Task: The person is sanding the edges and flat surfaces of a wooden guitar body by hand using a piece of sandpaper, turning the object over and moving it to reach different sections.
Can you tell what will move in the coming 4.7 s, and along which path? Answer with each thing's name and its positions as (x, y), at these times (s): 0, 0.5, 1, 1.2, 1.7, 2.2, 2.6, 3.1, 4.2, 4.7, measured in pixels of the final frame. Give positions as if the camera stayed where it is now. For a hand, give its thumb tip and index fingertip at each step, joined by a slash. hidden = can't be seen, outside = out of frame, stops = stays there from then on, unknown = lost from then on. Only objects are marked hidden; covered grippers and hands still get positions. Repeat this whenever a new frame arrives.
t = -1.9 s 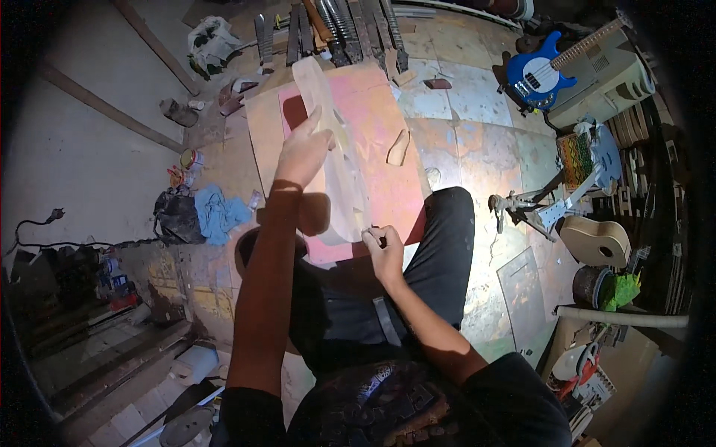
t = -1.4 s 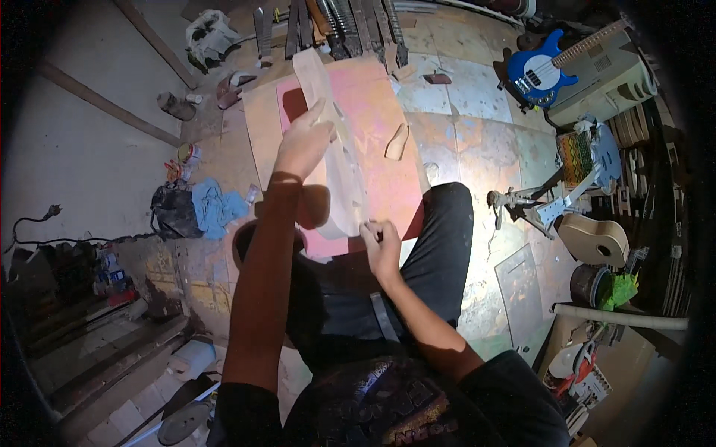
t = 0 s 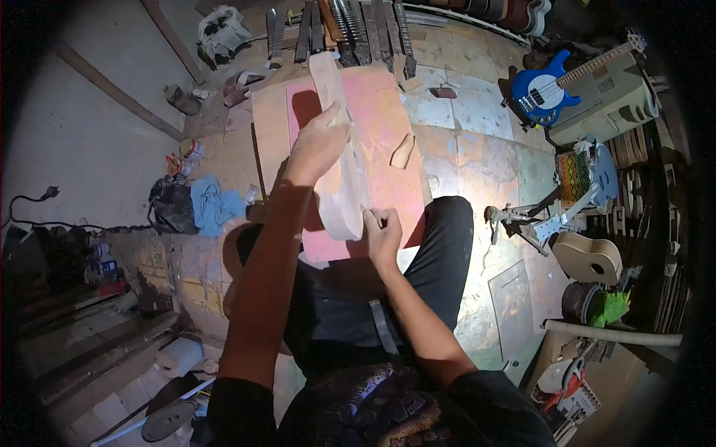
unfinished wooden guitar body: (341, 156) (341, 156) (338, 157) (338, 159) (338, 159) (312, 167) (305, 183) (306, 185) (327, 174) (333, 177)
small piece of sandpaper: (369, 212) (370, 213) (384, 241) (364, 218) (364, 215) (379, 234) (356, 218) (361, 216) (391, 208) (390, 201)
left hand: (343, 128)/(333, 104) (345, 128)/(334, 104) (340, 129)/(329, 105) (338, 130)/(326, 104) (335, 131)/(326, 105) (282, 157)/(284, 123) (261, 189)/(264, 154) (268, 189)/(271, 152) (306, 214)/(315, 202) (325, 218)/(305, 215)
right hand: (367, 218)/(373, 223) (366, 219)/(373, 225) (380, 244)/(387, 241) (374, 246)/(367, 219) (375, 250)/(365, 227) (370, 243)/(375, 235) (334, 229)/(357, 215) (344, 231)/(362, 216) (391, 209)/(390, 202) (384, 202)/(386, 199)

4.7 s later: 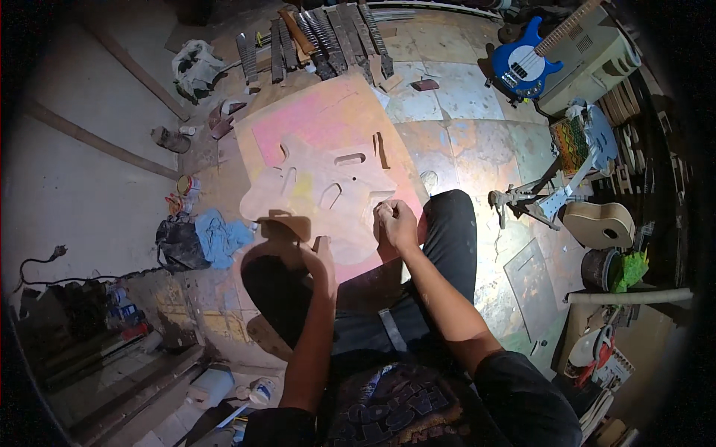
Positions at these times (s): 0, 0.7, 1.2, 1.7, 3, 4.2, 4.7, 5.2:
small piece of sandpaper: (384, 208) (364, 217) (363, 220) (370, 212) (364, 225) (388, 225) stops
left hand: (322, 238)/(303, 237) (353, 235)/(302, 202) (352, 236)/(302, 202) (353, 235)/(302, 202) (359, 238)/(302, 201) (357, 245)/(325, 204) (367, 264)/(350, 215) (376, 255)/(357, 217)
right hand: (378, 210)/(380, 206) (366, 212)/(369, 213) (363, 218)/(368, 219) (373, 217)/(374, 212) (365, 228)/(367, 230) (389, 228)/(390, 226) (387, 224)/(389, 222) (389, 223)/(390, 219)

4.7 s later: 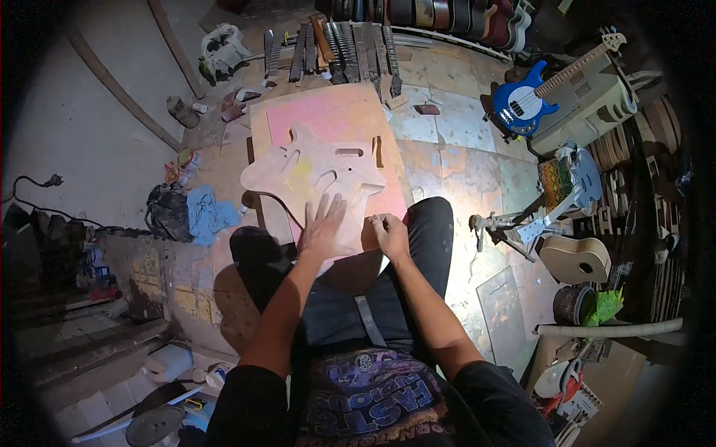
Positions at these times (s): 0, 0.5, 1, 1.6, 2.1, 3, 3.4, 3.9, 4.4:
small piece of sandpaper: (377, 219) (379, 217) (380, 217) (378, 218) (376, 219) (376, 218) (380, 216) (385, 214) (392, 208)
left hand: (352, 252)/(346, 202) (361, 245)/(351, 206) (361, 237)/(358, 213) (355, 225)/(351, 209) (354, 222)/(350, 206) (367, 237)/(356, 208) (367, 239)/(353, 205) (370, 254)/(363, 224) (368, 236)/(361, 200)
right hand: (377, 219)/(379, 218) (379, 217)/(380, 215) (378, 218)/(379, 217) (378, 219)/(379, 217) (377, 219)/(378, 217) (377, 219)/(378, 217) (377, 218)/(378, 216) (381, 215)/(382, 214) (393, 211)/(392, 208)

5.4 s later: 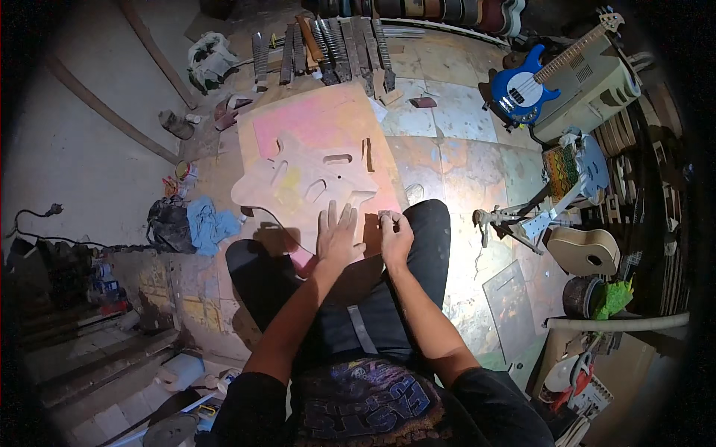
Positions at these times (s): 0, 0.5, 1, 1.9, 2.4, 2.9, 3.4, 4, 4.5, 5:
small piece of sandpaper: (386, 215) (386, 214) (378, 214) (353, 229) (352, 230) (351, 232) (353, 224) (371, 183) (357, 237) (355, 229)
left hand: (364, 240)/(356, 211) (367, 255)/(364, 222) (360, 229)/(360, 213) (348, 229)/(349, 225) (345, 230)/(346, 224) (348, 231)/(348, 224) (329, 232)/(318, 230) (296, 220)/(286, 219) (281, 185)/(265, 176) (287, 158)/(278, 145)
right hand: (387, 217)/(386, 214) (389, 216)/(387, 216) (378, 217)/(377, 215) (356, 231)/(354, 228) (359, 229)/(356, 229) (357, 229)/(355, 229) (359, 225)/(359, 224) (371, 184)/(369, 185) (359, 234)/(354, 240) (356, 229)/(359, 231)

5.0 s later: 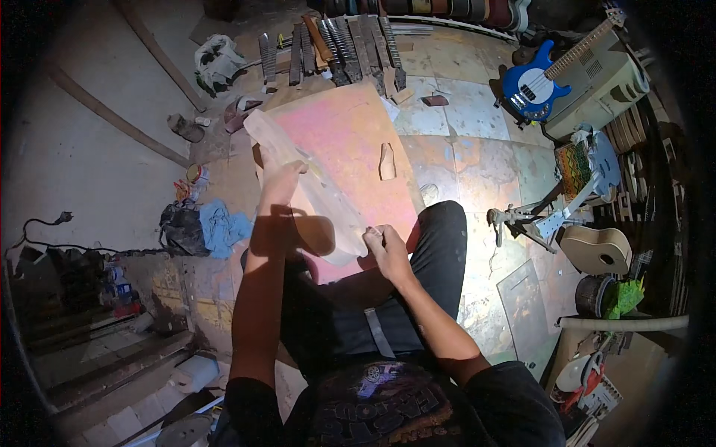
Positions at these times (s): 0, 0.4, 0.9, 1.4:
small piece of sandpaper: (369, 234) (365, 237) (369, 250) (362, 237)
left hand: (299, 163)/(288, 150) (282, 146)/(236, 137) stops
right hand: (371, 233)/(373, 235) (360, 239)/(368, 240) (364, 249)/(372, 253) (362, 242)/(370, 246)

